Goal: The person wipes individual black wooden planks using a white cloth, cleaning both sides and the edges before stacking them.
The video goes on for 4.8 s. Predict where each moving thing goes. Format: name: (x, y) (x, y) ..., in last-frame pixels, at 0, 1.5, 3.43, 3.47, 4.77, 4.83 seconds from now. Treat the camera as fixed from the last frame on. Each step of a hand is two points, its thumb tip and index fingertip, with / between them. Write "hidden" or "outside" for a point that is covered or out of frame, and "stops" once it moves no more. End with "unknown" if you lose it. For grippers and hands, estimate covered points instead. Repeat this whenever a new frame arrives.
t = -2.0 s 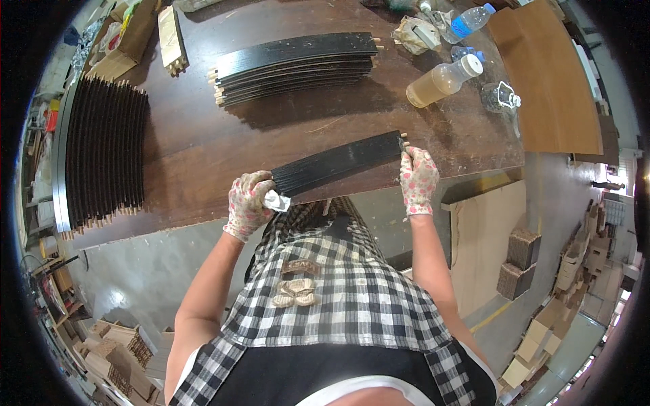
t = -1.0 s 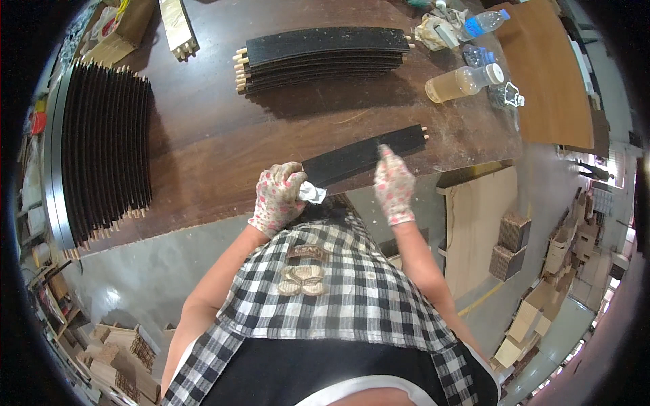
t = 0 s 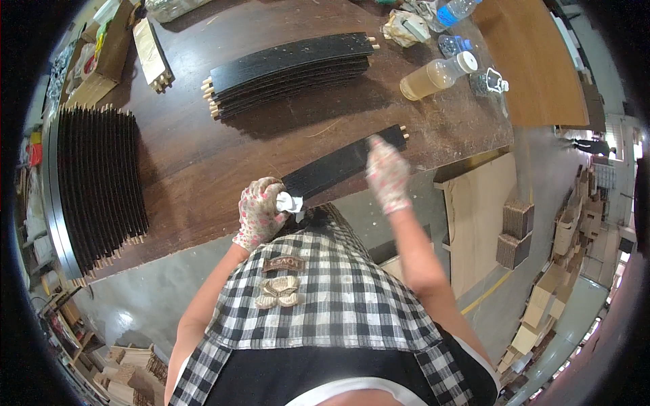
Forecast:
white cloth: (289, 203) (287, 202) (317, 168) (342, 156) (294, 164) (290, 173)
left hand: (282, 210)/(282, 186) (275, 208)/(278, 186) (300, 203)/(279, 157) (301, 204)/(279, 157) (299, 199)/(295, 187) (297, 201)/(293, 185)
right hand: (377, 150)/(376, 144) (313, 178)/(311, 170) (341, 177)/(337, 155) (352, 171)/(348, 151) (309, 170)/(310, 166) (311, 169)/(314, 163)

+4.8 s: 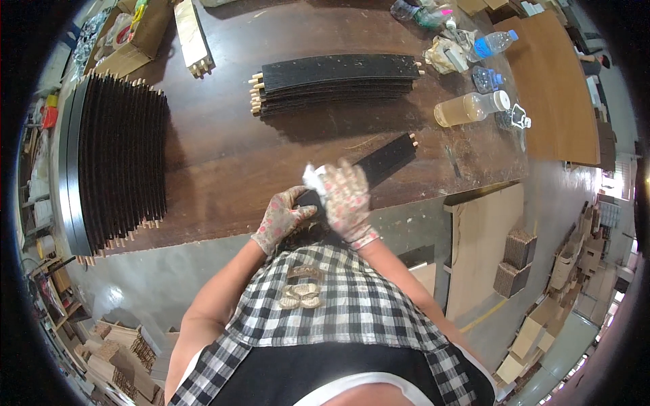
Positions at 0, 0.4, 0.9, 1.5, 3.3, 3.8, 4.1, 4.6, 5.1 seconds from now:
black wooden plank: (364, 174) (356, 174) (352, 172) (336, 174) (345, 172) (338, 177) (345, 172) (340, 176) (347, 172)
white cloth: (315, 179) (294, 194) (351, 152) (455, 135) (302, 166) (355, 152) (316, 173) (353, 154) (305, 165)
left hand: (318, 208)/(314, 191) (305, 212)/(309, 190) (317, 206)/(311, 171) (284, 207)/(286, 173) (294, 203)/(288, 174) (295, 205)/(290, 176) (293, 205)/(290, 175) (295, 203)/(275, 157) (301, 202)/(280, 154)
right hand: (336, 178)/(340, 172) (307, 205)/(301, 187) (351, 174)/(347, 153) (464, 145)/(467, 129) (330, 169)/(331, 159) (357, 163)/(362, 160) (328, 177)/(332, 179) (338, 168)/(341, 166) (322, 171)/(324, 169)

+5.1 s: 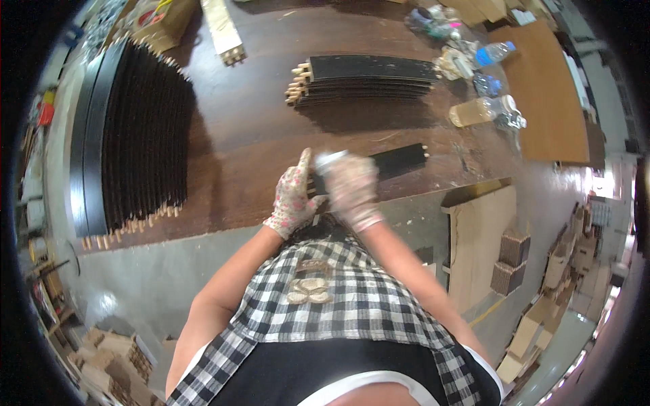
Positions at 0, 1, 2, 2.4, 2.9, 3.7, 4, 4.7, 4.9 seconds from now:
black wooden plank: (372, 167) (368, 177) (373, 149) (378, 155) (370, 154) (372, 164) (337, 167) (198, 130) (197, 128)
white cloth: (329, 161) (392, 151) (390, 129) (423, 130) (363, 138) (422, 140) (382, 131) (350, 168) (355, 164)
left hand: (324, 198)/(307, 149) (322, 191)/(316, 172) (321, 183)/(325, 168) (323, 174)/(320, 158) (329, 180)/(323, 170) (320, 195)/(319, 176) (306, 202)/(301, 179) (214, 138)/(193, 124) (211, 140)/(189, 126)
right hand: (346, 168)/(348, 166) (400, 159)/(401, 154) (393, 137)/(394, 136) (435, 122)/(429, 121) (370, 143)/(371, 140) (417, 131)/(417, 126) (380, 128)/(380, 118) (348, 164)/(347, 156) (353, 160)/(352, 153)

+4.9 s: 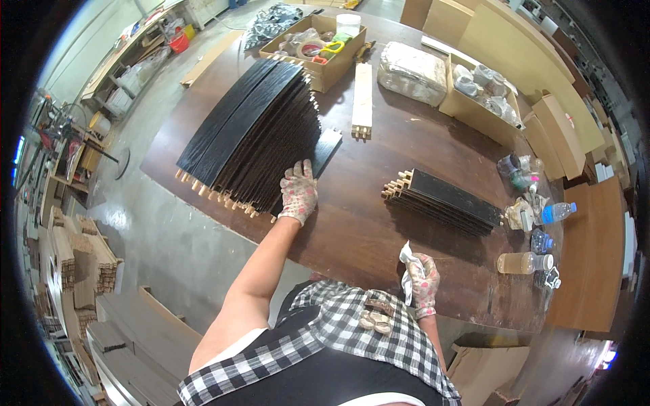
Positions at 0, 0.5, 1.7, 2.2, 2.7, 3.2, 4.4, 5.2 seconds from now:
black wooden plank: (313, 167) (287, 157) (277, 162) stops
white cloth: (409, 267) (412, 263) (473, 257) (465, 298) (474, 329) (475, 317) (426, 283) (472, 295)
stack of black wooden planks: (449, 204) (449, 204) (440, 215) (433, 253) stops
black wooden plank: (456, 196) (456, 196) (446, 206) (439, 244) (439, 244) (439, 244) (436, 251) (432, 255)
small metal scraper blade: (490, 301) hidden hidden hidden (488, 300) (493, 292) hidden (488, 258)
left hand: (314, 182)/(304, 161) (285, 173)/(277, 153) (373, 209)/(386, 188) (365, 220)/(375, 182) (398, 248)/(436, 224) (449, 296)/(466, 277) (393, 249)/(398, 198) (387, 249)/(393, 229)
right hand: (409, 263)/(412, 257) (411, 259)/(413, 252) (471, 246)/(471, 231) (466, 292)/(474, 273) (486, 313)/(488, 313) (482, 305)/(484, 304) (435, 249)/(437, 256) (484, 264)/(480, 275)

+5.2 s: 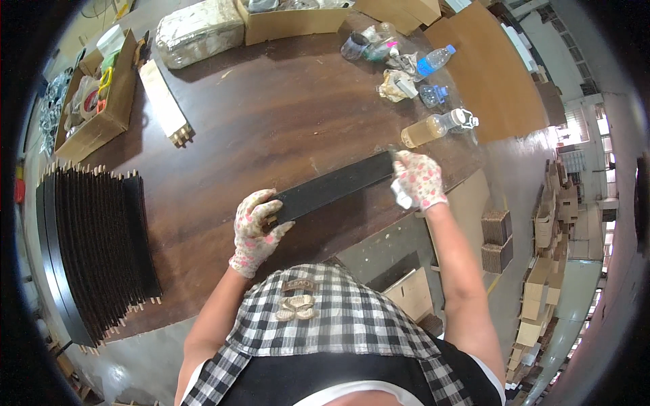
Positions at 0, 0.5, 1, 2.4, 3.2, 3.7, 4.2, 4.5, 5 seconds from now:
white cloth: (402, 194) (349, 236) (327, 250) (403, 187) (323, 251) (345, 227) (332, 236) (418, 189) (304, 267)
small metal scraper blade: (392, 153) (316, 171) (283, 199) (409, 149) (291, 196) (326, 181) (309, 187) (411, 155) (264, 221)
left hand: (289, 222)/(278, 203) (287, 227)/(273, 204) (292, 227)/(264, 195) (281, 208)/(298, 180) (294, 221)/(259, 171) (296, 222)/(248, 176) (293, 220)/(246, 175) (288, 220)/(241, 178) (292, 217)/(245, 172)
right hand: (392, 160)/(395, 170) (333, 193)/(336, 194) (315, 198)/(318, 202) (404, 158)/(402, 163) (303, 211)/(305, 210) (334, 193)/(337, 200) (333, 191)/(335, 195) (411, 162)/(415, 164) (285, 233)/(289, 230)

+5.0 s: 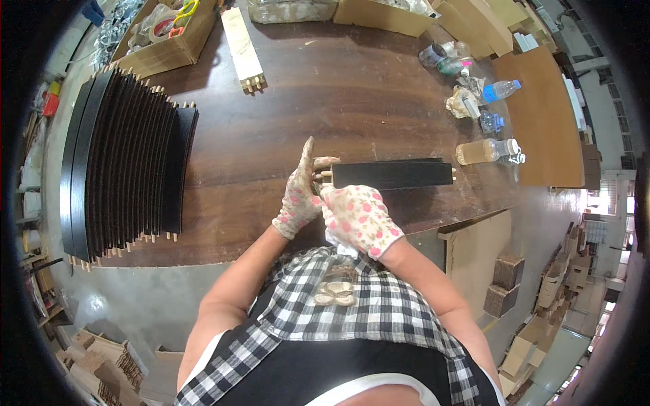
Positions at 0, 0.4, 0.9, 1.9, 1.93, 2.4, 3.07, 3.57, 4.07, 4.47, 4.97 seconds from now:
white cloth: (341, 244) (349, 232) (457, 205) (501, 186) (496, 185) (492, 151) (404, 167) (457, 169) (454, 167) (460, 174) (441, 177)
small metal scraper blade: (317, 187) (331, 178) (386, 189) (454, 205) (454, 205) (454, 205) (454, 205) (454, 205) (454, 205) hidden hidden
left hand: (343, 193)/(310, 136) (338, 193)/(305, 139) (336, 202)/(311, 142) (354, 192)/(367, 165) (355, 192)/(367, 164) (357, 195)/(369, 164) (350, 196)/(317, 140) (347, 198)/(322, 144) (346, 197)/(327, 142) (328, 184)/(333, 174) (339, 193)/(323, 144)
right hand: (333, 205)/(337, 204) (343, 194)/(345, 196) (463, 180)/(463, 190) (512, 169)/(505, 163) (507, 171)/(501, 165) (494, 141)/(500, 133) (400, 160)/(404, 147) (463, 157)/(459, 153) (457, 161)/(455, 157) (459, 162)/(459, 152) (447, 166)/(450, 155)

